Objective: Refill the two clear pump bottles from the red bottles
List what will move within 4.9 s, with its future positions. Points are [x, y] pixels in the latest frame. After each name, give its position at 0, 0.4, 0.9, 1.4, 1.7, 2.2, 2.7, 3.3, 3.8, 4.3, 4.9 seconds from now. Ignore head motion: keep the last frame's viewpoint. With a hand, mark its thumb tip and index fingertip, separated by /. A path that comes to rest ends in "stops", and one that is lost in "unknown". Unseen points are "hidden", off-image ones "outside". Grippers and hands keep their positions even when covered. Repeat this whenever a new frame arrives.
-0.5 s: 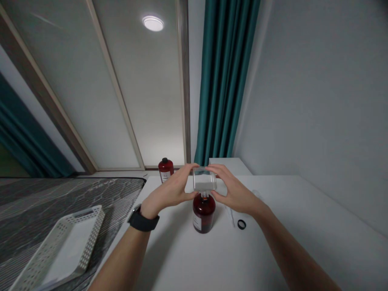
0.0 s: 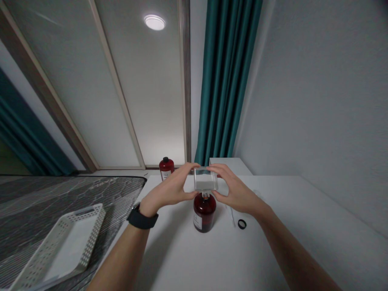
left hand: [200, 193]/[203, 168] [201, 192]/[204, 169] [200, 192]/[204, 170] [200, 192]/[204, 171] [199, 192]/[204, 172] [200, 194]/[205, 171] [200, 196]/[204, 171] [199, 196]/[204, 172] [197, 179]/[199, 166] [198, 179]/[200, 169] [200, 181]/[201, 169]

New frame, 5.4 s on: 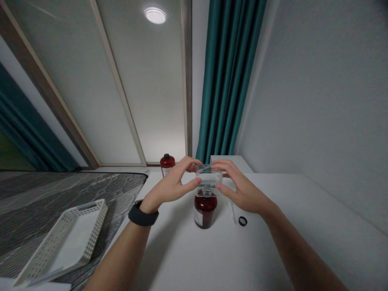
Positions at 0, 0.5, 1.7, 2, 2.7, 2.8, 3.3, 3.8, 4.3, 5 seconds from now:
left hand: [202, 179]/[203, 166] [203, 180]/[204, 167] [203, 184]/[204, 171] [203, 185]/[204, 171] [203, 187]/[204, 173] [203, 187]/[204, 173] [202, 178]/[203, 167] [199, 175]/[202, 163] [198, 181]/[202, 167] [198, 186]/[203, 170]
right hand: [217, 185]/[210, 170] [217, 185]/[210, 171] [217, 188]/[211, 174] [217, 189]/[211, 175] [216, 192]/[210, 176] [216, 192]/[210, 176] [216, 185]/[209, 171] [214, 181]/[210, 164] [214, 196]/[209, 170] [216, 202]/[211, 176]

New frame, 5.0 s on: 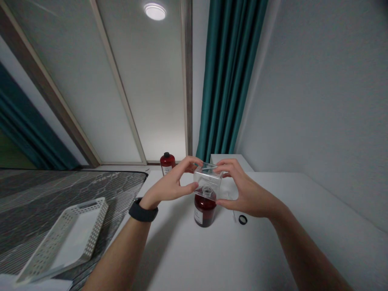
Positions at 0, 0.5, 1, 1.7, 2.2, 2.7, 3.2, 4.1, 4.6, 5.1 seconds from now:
left hand: [199, 185]/[204, 168] [199, 188]/[203, 171] [198, 189]/[202, 170] [201, 190]/[205, 170] [199, 185]/[204, 169] [199, 187]/[203, 169] [200, 190]/[205, 171] [201, 182]/[204, 166] [202, 183]/[206, 164] [202, 188]/[206, 158]
right hand: [216, 200]/[212, 174] [216, 203]/[212, 177] [216, 201]/[210, 176] [217, 203]/[213, 178] [218, 199]/[213, 175] [218, 202]/[211, 175] [217, 203]/[213, 178] [216, 199]/[212, 172] [215, 184]/[213, 163] [216, 175]/[217, 166]

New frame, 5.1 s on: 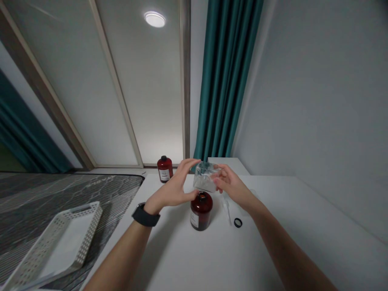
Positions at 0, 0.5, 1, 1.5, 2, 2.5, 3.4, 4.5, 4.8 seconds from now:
clear square pump bottle: [206, 177] [205, 182] [179, 185] [177, 200] [178, 205] [181, 208] [190, 214] [202, 224] [202, 224]
red bottle with white label: [201, 211] [201, 211] [201, 212] [203, 212] [204, 208] [204, 204] [205, 197] stops
left hand: [198, 191]/[202, 162] [196, 195]/[201, 169] [175, 199]/[175, 175] [177, 208]/[172, 188] [180, 210]/[178, 193] [183, 214]/[182, 199] [182, 224]/[185, 204] [193, 237]/[193, 216] [192, 237]/[194, 215]
right hand: [211, 178]/[213, 170] [214, 175]/[204, 174] [209, 205]/[204, 193] [205, 212]/[209, 196] [207, 211]/[210, 195] [208, 209]/[210, 194] [208, 203]/[213, 186] [225, 205]/[221, 193] [223, 206]/[220, 200]

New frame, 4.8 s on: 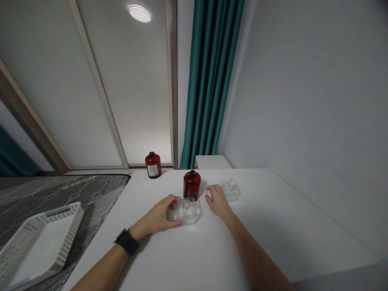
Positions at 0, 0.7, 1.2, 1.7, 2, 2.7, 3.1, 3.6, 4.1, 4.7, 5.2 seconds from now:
white pump head with tube: [209, 193] [208, 189] [204, 187] [198, 188] [192, 193] [186, 202] stops
right hand: [208, 195]/[205, 191] [207, 187]/[208, 186] [206, 185]/[208, 185] [201, 190]/[206, 189] [193, 198]/[197, 196] [188, 208]/[190, 187] [187, 210]/[187, 189] [188, 208]/[189, 188] [187, 209]/[190, 186] [187, 208]/[189, 186] [188, 206]/[189, 187]

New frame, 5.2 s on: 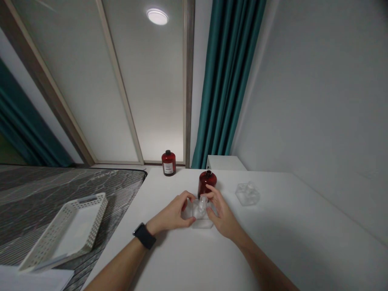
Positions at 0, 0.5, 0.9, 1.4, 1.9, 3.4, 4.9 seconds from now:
clear square pump bottle: [202, 214] [202, 214] [202, 215] [202, 214] [201, 215] [202, 214] [226, 193]
white pump head with tube: [203, 203] [203, 203] [203, 204] [203, 203] [202, 203] [202, 203] [226, 183]
left hand: [191, 220]/[195, 204] [191, 220]/[195, 203] [191, 220]/[195, 203] [192, 220]/[195, 203] [192, 220]/[195, 203] [197, 220]/[194, 203] [196, 207]/[198, 203]
right hand: [205, 207]/[206, 187] [205, 208]/[204, 188] [208, 212]/[205, 187] [209, 213]/[205, 188] [204, 211]/[203, 187] [203, 209]/[203, 190] [227, 185]/[232, 171]

